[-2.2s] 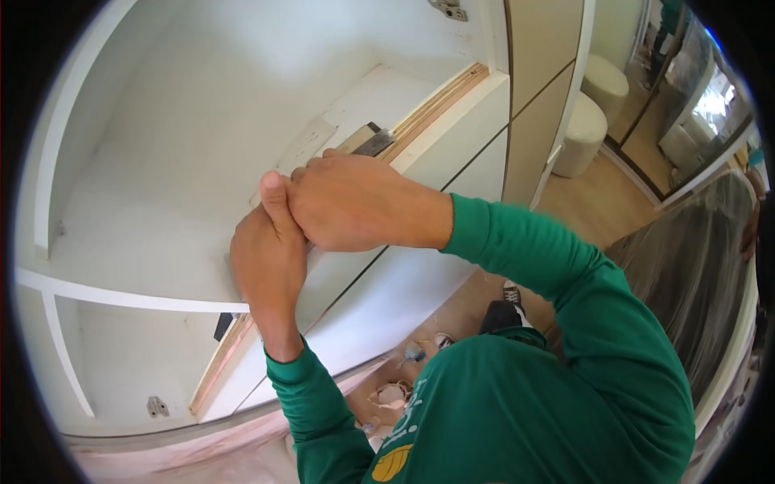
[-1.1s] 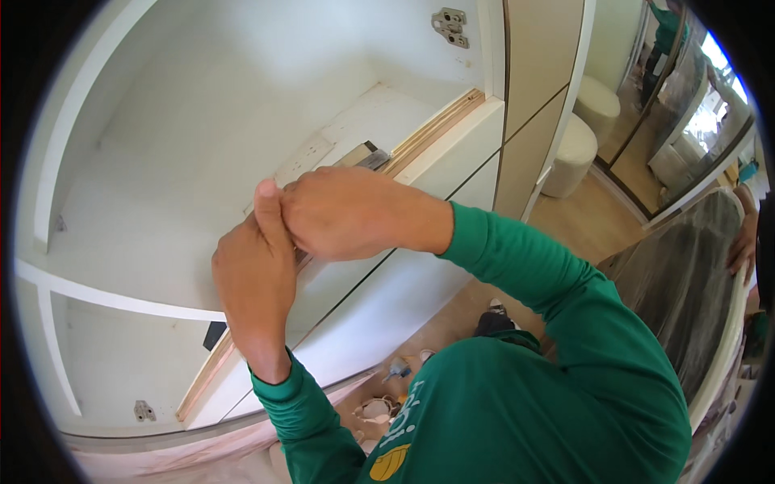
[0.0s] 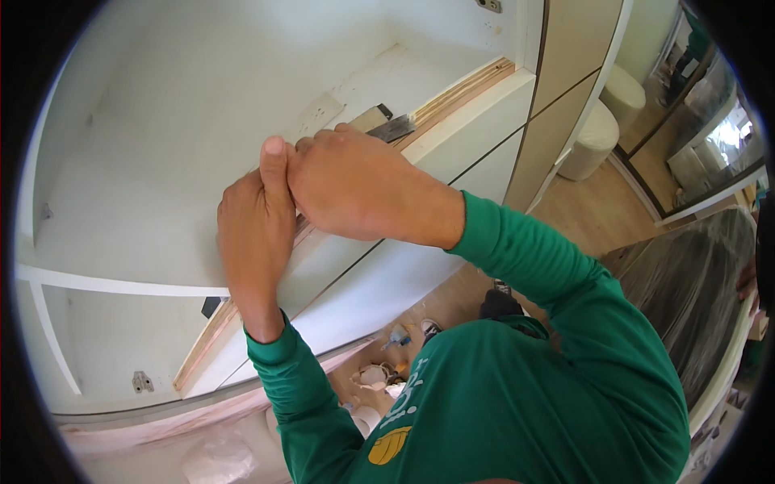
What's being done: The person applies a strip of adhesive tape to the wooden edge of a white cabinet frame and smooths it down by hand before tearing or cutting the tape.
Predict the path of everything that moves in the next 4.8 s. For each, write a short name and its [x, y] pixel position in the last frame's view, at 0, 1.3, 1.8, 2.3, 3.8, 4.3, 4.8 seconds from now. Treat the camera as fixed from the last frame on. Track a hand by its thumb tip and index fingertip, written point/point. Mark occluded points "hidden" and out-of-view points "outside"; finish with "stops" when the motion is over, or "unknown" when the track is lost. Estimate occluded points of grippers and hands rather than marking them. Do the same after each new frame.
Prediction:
wood chisel with steel blade: [386, 131] [394, 129] [400, 128] [379, 137] [390, 126] [401, 122] [400, 120]
left hand: [274, 134]/[289, 201] [281, 137]/[298, 201] [280, 136]/[298, 195] [259, 163]/[284, 219] [277, 136]/[293, 203] [288, 130]/[303, 193] [288, 137]/[310, 199]
right hand: [307, 191]/[316, 180] [315, 190]/[326, 183] [321, 187]/[335, 183] [303, 215]/[321, 204] [309, 192]/[322, 184] [323, 186]/[331, 177] [323, 186]/[329, 178]

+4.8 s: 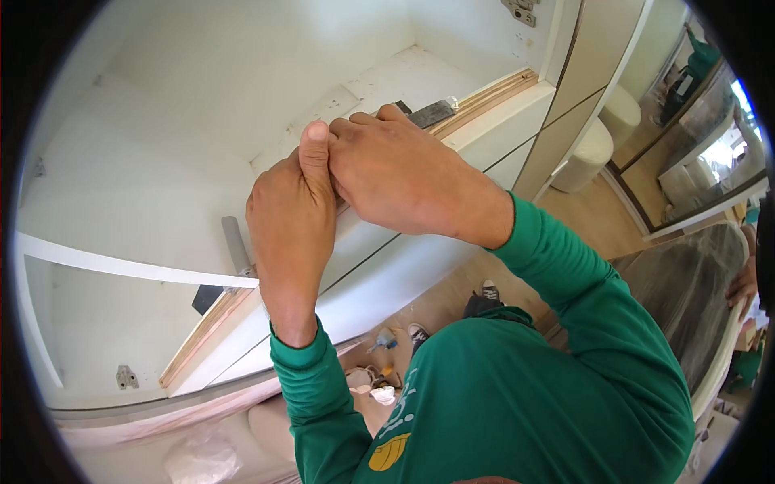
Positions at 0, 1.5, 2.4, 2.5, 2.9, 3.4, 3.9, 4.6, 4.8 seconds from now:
wood chisel with steel blade: [426, 116] [421, 120] [424, 123] [415, 126] [402, 129] [416, 123] [395, 136] [396, 134] [412, 125]
left hand: [315, 119]/[325, 188] [313, 125]/[322, 188] [315, 118]/[312, 183] [304, 123]/[304, 183] [287, 128]/[286, 194] [300, 121]/[298, 192] [277, 137]/[284, 213] [288, 142]/[287, 205] [301, 128]/[299, 201]
right hand: [342, 175]/[347, 168] [336, 183]/[351, 181] [337, 177]/[344, 169] [327, 183]/[335, 176] [312, 193]/[329, 189] [317, 189]/[334, 184] [306, 204]/[321, 191] [314, 206]/[330, 201] [323, 196]/[341, 188]

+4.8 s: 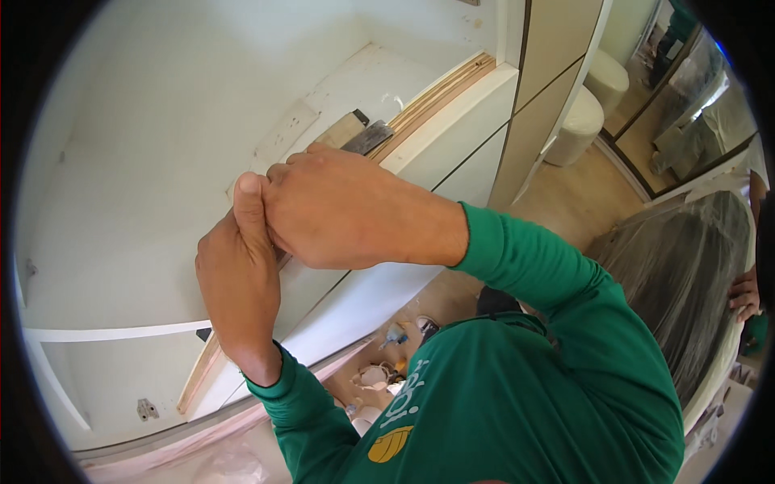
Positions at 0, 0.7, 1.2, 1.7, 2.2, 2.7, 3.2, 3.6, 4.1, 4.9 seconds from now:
wood chisel with steel blade: [363, 140] [354, 148] [364, 139] [375, 133] [375, 134] [382, 125] [381, 119] [381, 124] [379, 122] [376, 118]
left hand: [245, 173]/[266, 236] [231, 177]/[259, 242] [240, 168]/[270, 236] [254, 152]/[275, 224] [264, 154]/[283, 213] [247, 198]/[236, 195] [332, 247]/[276, 251] [250, 242]/[216, 229] [258, 188]/[278, 211] [251, 190]/[267, 207]
right hand: [284, 230]/[303, 218] [276, 238]/[298, 227] [285, 225]/[310, 219] [287, 210]/[307, 205] [293, 201]/[318, 200] [287, 198]/[312, 184] [281, 199]/[315, 174] [282, 204]/[314, 184] [292, 197]/[309, 184] [272, 206]/[304, 184]

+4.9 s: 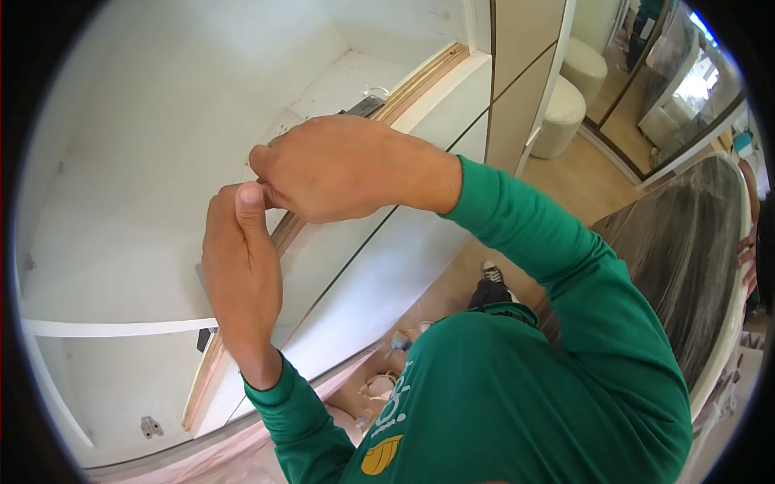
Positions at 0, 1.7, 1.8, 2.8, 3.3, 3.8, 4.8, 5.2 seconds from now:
wood chisel with steel blade: [361, 109] [347, 133] [348, 133] [342, 140] [355, 126] [365, 121] [379, 107] [385, 109]
left hand: [245, 181]/[261, 202] [235, 211]/[252, 228] [237, 210]/[252, 228] [239, 214]/[251, 229] [240, 198]/[259, 225] [253, 186]/[267, 213] [251, 157]/[277, 203] [264, 137]/[281, 177]
right hand: [266, 200]/[296, 179] [262, 227]/[285, 201] [263, 226]/[286, 201] [267, 231]/[286, 208] [266, 219]/[291, 196] [279, 208]/[297, 185] [281, 191]/[309, 167] [284, 179]/[305, 162]

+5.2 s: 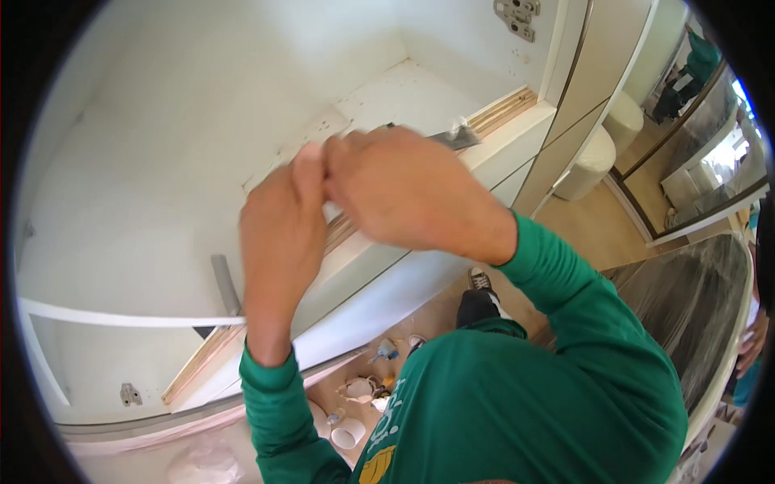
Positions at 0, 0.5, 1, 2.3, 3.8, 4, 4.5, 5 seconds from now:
wood chisel with steel blade: [449, 139] [423, 148] [424, 147] [427, 147] [434, 138] [445, 138] [433, 135] [445, 130]
left hand: [320, 138]/[326, 180] [284, 185]/[295, 226] [286, 180]/[292, 228] [282, 172]/[295, 222] [301, 152]/[306, 204] [309, 142]/[310, 191] [299, 161]/[297, 208] [312, 144]/[313, 196]
right hand: [330, 186]/[355, 172] [311, 221]/[339, 201] [308, 219]/[341, 197] [311, 217]/[339, 194] [324, 195]/[356, 179] [328, 182]/[354, 170] [318, 200]/[347, 179] [334, 184]/[359, 169]

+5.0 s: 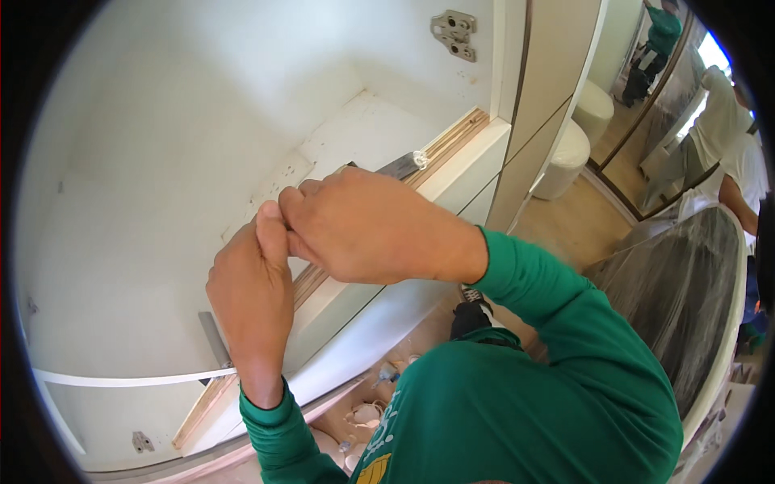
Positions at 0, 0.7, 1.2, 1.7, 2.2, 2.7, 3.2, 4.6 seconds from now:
wood chisel with steel blade: [397, 168] [417, 176] [618, 237] [634, 196] [636, 187] [651, 222] [652, 221] [328, 214]
left hand: [269, 205]/[280, 251] [291, 195]/[293, 220] [323, 259]/[308, 207] [401, 236]/[369, 189] [346, 190]/[337, 200] [289, 230]/[285, 228] [322, 201]/[313, 205] [242, 303]/[241, 290]
right hand: [295, 240]/[318, 220] [301, 224]/[326, 207] [653, 233]/[593, 216] [657, 189]/[612, 179] [652, 186]/[620, 176] [669, 214]/[644, 205] [668, 212]/[645, 202] [253, 296]/[258, 277]

